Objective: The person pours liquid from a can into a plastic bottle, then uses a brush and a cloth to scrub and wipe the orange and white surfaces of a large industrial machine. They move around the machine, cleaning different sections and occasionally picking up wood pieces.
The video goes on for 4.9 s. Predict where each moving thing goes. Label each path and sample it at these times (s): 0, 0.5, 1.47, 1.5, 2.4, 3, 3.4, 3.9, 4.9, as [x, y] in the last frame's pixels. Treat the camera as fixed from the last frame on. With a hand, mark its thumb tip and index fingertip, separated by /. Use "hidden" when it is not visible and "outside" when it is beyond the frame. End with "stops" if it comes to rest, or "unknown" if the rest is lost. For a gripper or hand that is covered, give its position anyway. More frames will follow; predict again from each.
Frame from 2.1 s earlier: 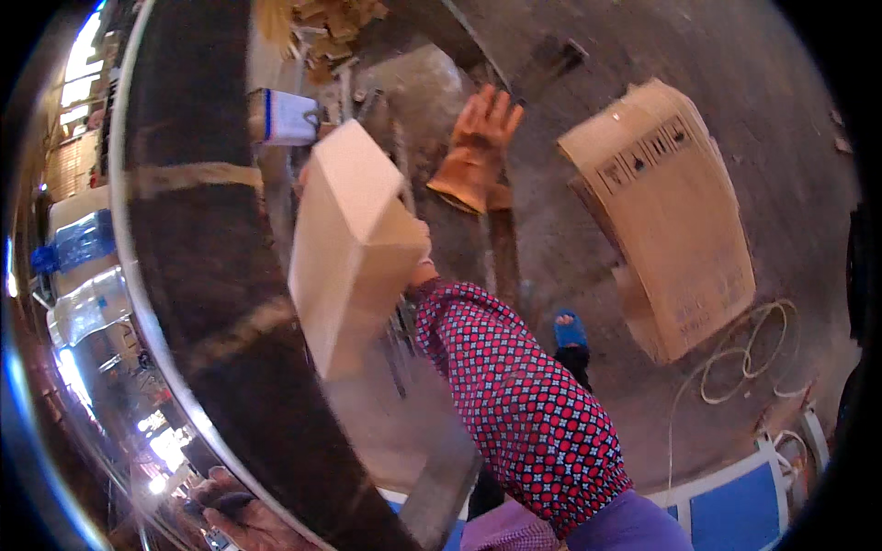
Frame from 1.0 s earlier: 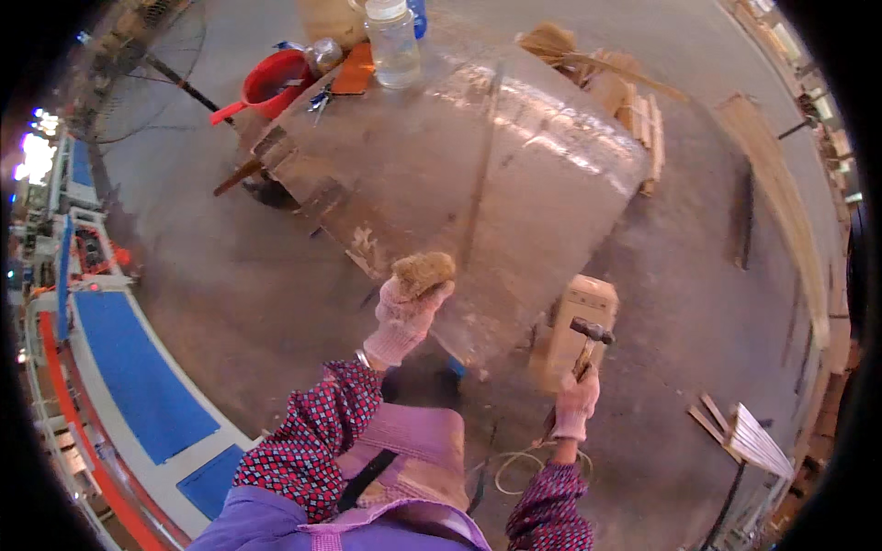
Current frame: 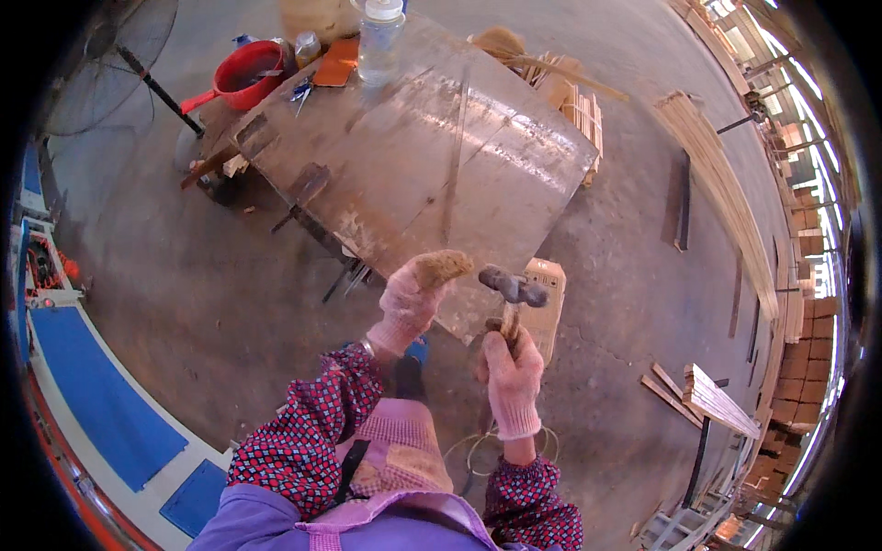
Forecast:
worn paintbrush with dark handle: [438, 271] [459, 292] [474, 288] [475, 290] [481, 290] [477, 293] [480, 289] [479, 281] [450, 333]
ball-peen hammer: [511, 302] [500, 309] [517, 300] [518, 300] [556, 306] [553, 293] [583, 298] [520, 293] [500, 354]
left hand: [449, 282]/[449, 258] [459, 302]/[470, 279] [482, 298]/[486, 277] [481, 298]/[484, 278] [476, 302]/[477, 281] [473, 296]/[474, 277] [472, 300]/[473, 280] [480, 293]/[479, 274] [450, 368]/[451, 360]
right hand: [492, 333]/[488, 329] [489, 348]/[500, 336] [508, 339]/[525, 341] [510, 337]/[527, 338] [528, 333]/[539, 338] [528, 330]/[544, 337] [536, 332]/[551, 331] [510, 330]/[526, 337] [483, 379]/[481, 388]

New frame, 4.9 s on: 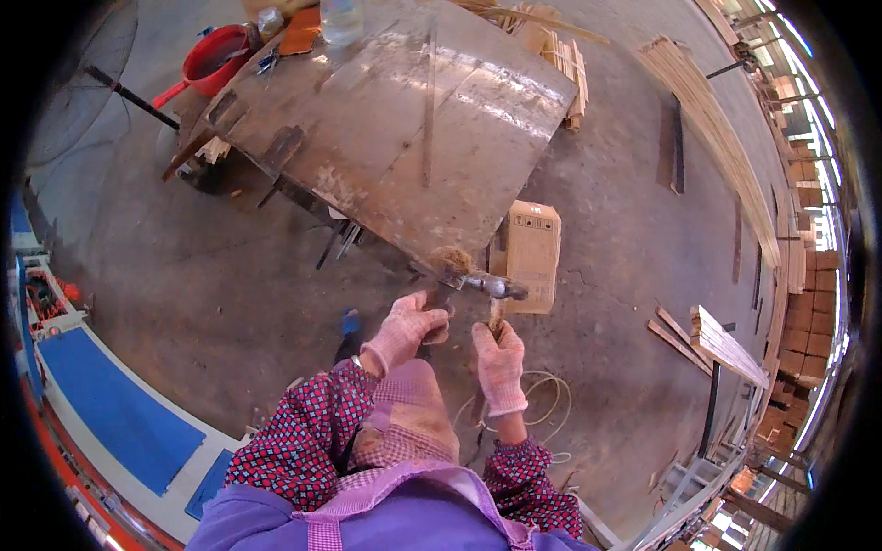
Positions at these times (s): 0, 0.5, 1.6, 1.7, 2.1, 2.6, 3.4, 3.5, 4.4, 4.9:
worn paintbrush with dark handle: [444, 280] [432, 254] [288, 302] [275, 310] [227, 340] [138, 255] [68, 386] [68, 413] [110, 503] [129, 515]
ball-peen hammer: [496, 296] [522, 278] hidden hidden hidden hidden hidden hidden hidden hidden
small open blue tin can: hidden hidden hidden hidden [109, 500] [109, 500] [109, 500] [109, 500] [118, 493] [134, 513]
left hand: [446, 315]/[447, 308] [412, 294]/[412, 255] [308, 324]/[313, 302] [296, 325]/[300, 302] [240, 361]/[238, 342] [110, 360]/[111, 321] [125, 460]/[146, 497] [121, 465]/[142, 506] [113, 476]/[133, 503] [135, 499]/[155, 525]
right hand: [480, 323]/[479, 334] [506, 296]/[502, 306] [482, 256]/[482, 247] [493, 291]/[487, 281] [252, 370]/[245, 341] [152, 271]/[163, 290] [66, 372]/[74, 373] [64, 399]/[70, 396] [96, 488]/[96, 489] [117, 511]/[120, 513]

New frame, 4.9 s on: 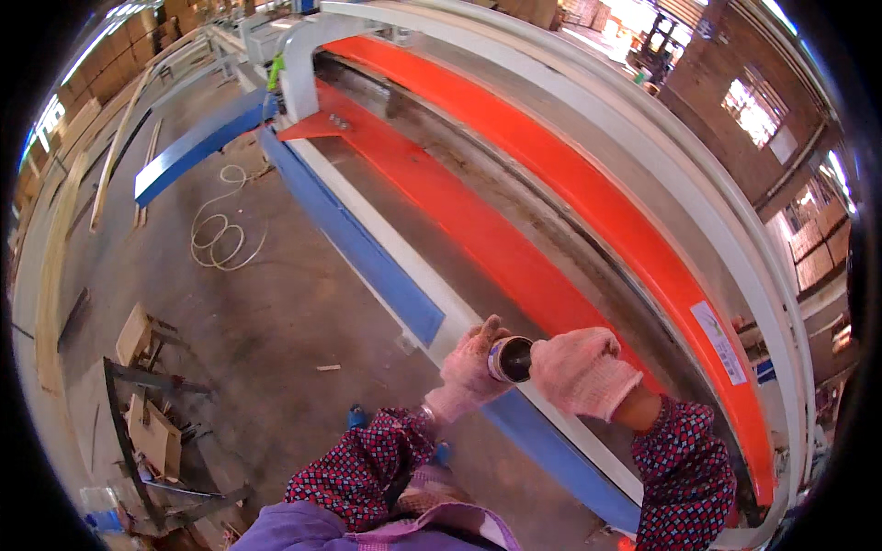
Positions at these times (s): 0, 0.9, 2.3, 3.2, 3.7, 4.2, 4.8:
worn paintbrush with dark handle: [521, 361] [325, 207] [133, 129] [251, 57] [337, 77] hidden hidden
small open blue tin can: [510, 360] [329, 227] [140, 139] [250, 83] [248, 78] [234, 81] [242, 82]
left hand: [516, 371]/[501, 319] [354, 241]/[319, 214] [158, 153]/[144, 134] [251, 99]/[264, 87] [267, 93]/[274, 83] [273, 95]/[273, 90] [267, 97]/[269, 91]
right hand: [553, 375]/[556, 367] [350, 195]/[364, 194] [143, 117]/[145, 113] [251, 53]/[252, 60] [336, 76]/[336, 79] [333, 95]/[333, 98] [329, 92]/[328, 93]

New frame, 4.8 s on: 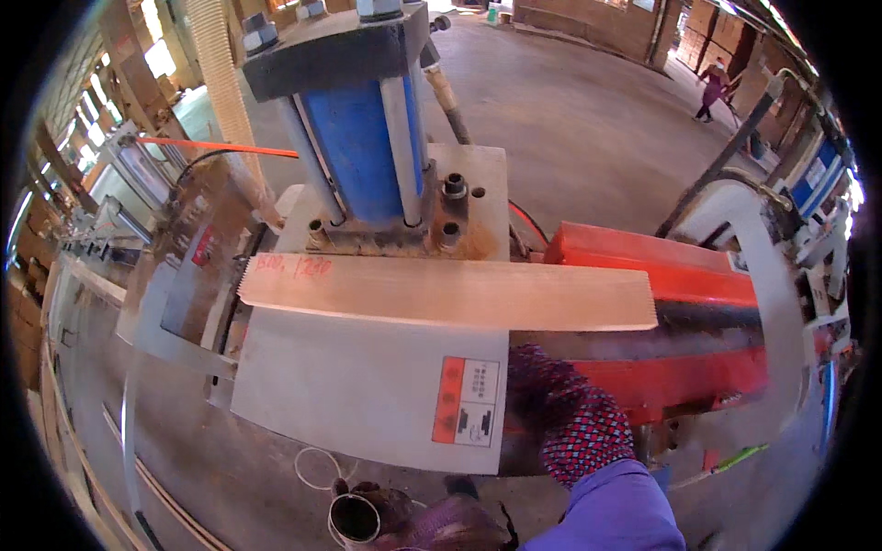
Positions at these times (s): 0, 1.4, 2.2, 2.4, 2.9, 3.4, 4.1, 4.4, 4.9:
worn paintbrush with dark handle: hidden [641, 351] [509, 478] [331, 384] [288, 277] [300, 316] [320, 373] [329, 396] [265, 265]
small open blue tin can: [357, 518] [367, 496] [301, 513] [249, 500] [263, 507] [279, 501] [272, 504] [250, 506] [180, 486]
left hand: [410, 473]/[374, 447] [405, 488]/[374, 450] [312, 521]/[284, 479] [252, 507]/[253, 480] [256, 507]/[255, 483] [288, 503]/[268, 480] [289, 514]/[253, 482] [272, 510]/[229, 485] [188, 479]/[173, 470]
right hand: [444, 339]/[437, 338] [642, 385]/[644, 379] [529, 526]/[553, 482] [377, 405]/[400, 369] [315, 290]/[324, 275] [323, 297]/[332, 297] [343, 311]/[350, 307] [335, 427]/[348, 429] [260, 283]/[270, 285]

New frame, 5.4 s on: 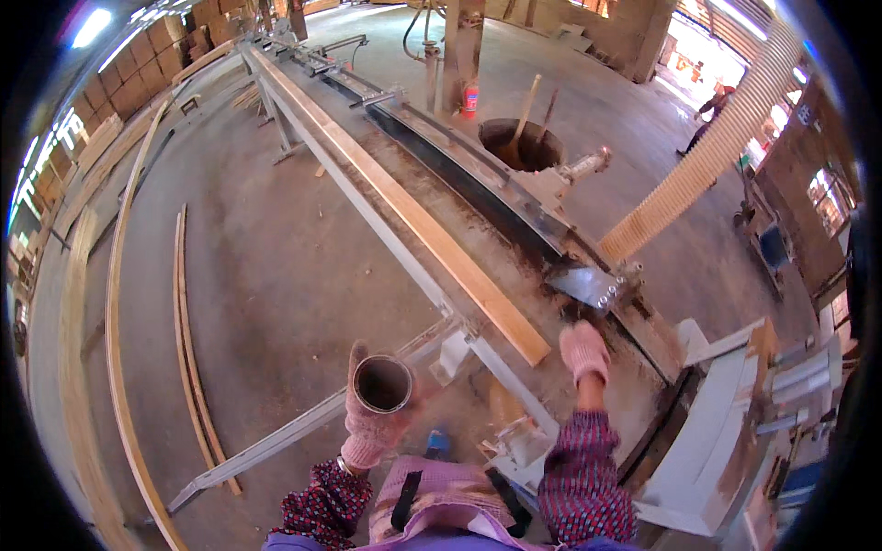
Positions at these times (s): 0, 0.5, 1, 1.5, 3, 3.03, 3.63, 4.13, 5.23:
worn paintbrush with dark handle: [571, 315] [506, 221] [382, 117] [436, 144] [563, 263] [570, 279] [449, 544] outside hidden
small open blue tin can: [382, 384] [357, 304] [317, 275] [316, 277] [409, 317] [424, 326] [455, 487] outside hidden
left hand: [363, 364]/[387, 363] [379, 316]/[344, 283] [309, 261]/[316, 263] [324, 272]/[308, 263] [391, 297]/[419, 295] [407, 303]/[434, 303] [459, 490]/[483, 494] outside unknown
right hand: [570, 337]/[576, 338] [512, 238]/[519, 247] [391, 122]/[395, 125] [439, 149]/[457, 151] [586, 302]/[598, 314] [588, 321]/[600, 334] outside outside unknown

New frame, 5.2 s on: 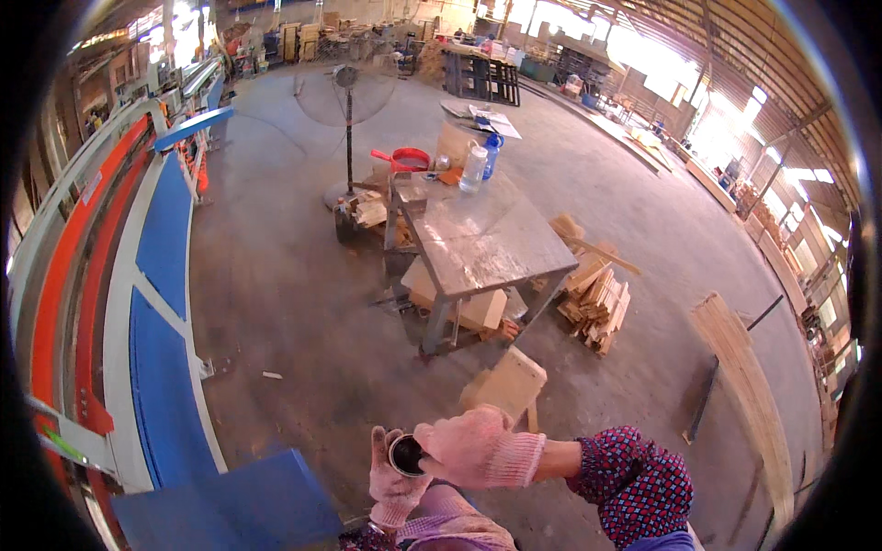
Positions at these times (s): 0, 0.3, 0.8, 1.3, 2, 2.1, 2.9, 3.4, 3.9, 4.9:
worn paintbrush with dark handle: [415, 453] [364, 380] [322, 253] [291, 174] [279, 97] [280, 89] [257, 63] [242, 69] [232, 64] [195, 68]
small open blue tin can: [407, 455] [356, 387] [317, 261] [286, 182] [274, 102] [274, 95] [253, 68] [240, 71] [233, 78] [197, 80]
left hand: [374, 437]/[394, 433] [368, 381]/[341, 365] [302, 259]/[309, 252] [264, 180]/[288, 172] [217, 149]/[217, 150] [210, 137]/[209, 138] [252, 79]/[243, 74] [240, 70]/[239, 71] [236, 77]/[229, 79] [199, 81]/[192, 82]
right hand: [434, 470]/[440, 445] [414, 375]/[394, 315] [329, 285]/[326, 252] [278, 194]/[286, 182] [266, 108]/[272, 104] [266, 100]/[273, 96] [250, 73]/[251, 69] [241, 73]/[241, 70] [235, 63]/[233, 63] [199, 65]/[198, 65]

